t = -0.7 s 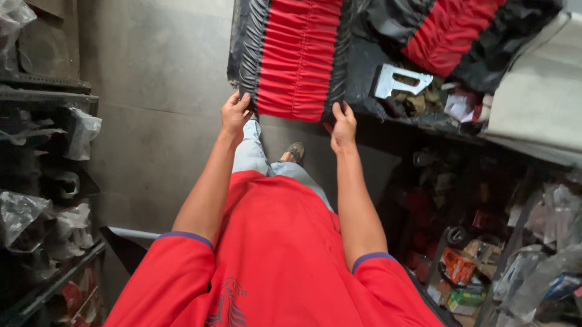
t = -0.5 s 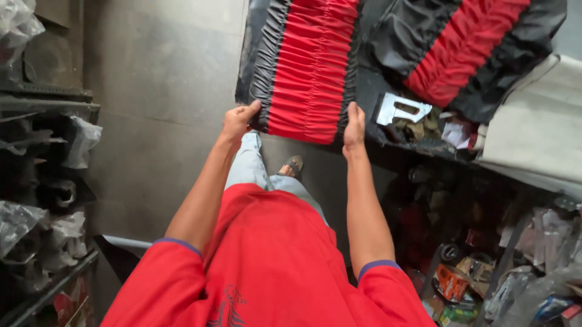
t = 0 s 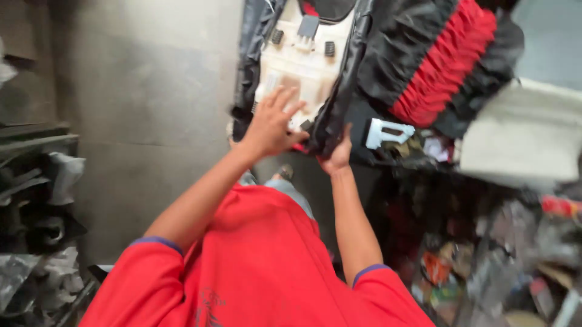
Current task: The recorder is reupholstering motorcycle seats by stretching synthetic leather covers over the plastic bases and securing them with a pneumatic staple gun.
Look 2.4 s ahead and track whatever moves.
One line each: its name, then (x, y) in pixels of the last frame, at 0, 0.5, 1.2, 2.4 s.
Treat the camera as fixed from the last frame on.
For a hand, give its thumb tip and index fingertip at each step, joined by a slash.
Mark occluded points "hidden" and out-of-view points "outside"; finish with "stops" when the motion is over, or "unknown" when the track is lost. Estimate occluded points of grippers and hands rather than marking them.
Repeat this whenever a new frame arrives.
motorcycle seat with red and black cover and white plastic base: (303, 65) (310, 79) (311, 100) (318, 87)
silver staple gun: (387, 134) (387, 134) (387, 134) (324, 149)
left hand: (306, 137)/(303, 103) (313, 153)/(307, 125) (308, 138)/(306, 131) (304, 132)/(301, 134)
right hand: (349, 123)/(325, 113) (322, 158)/(318, 150) (375, 153)/(392, 130) (327, 158)/(327, 155)

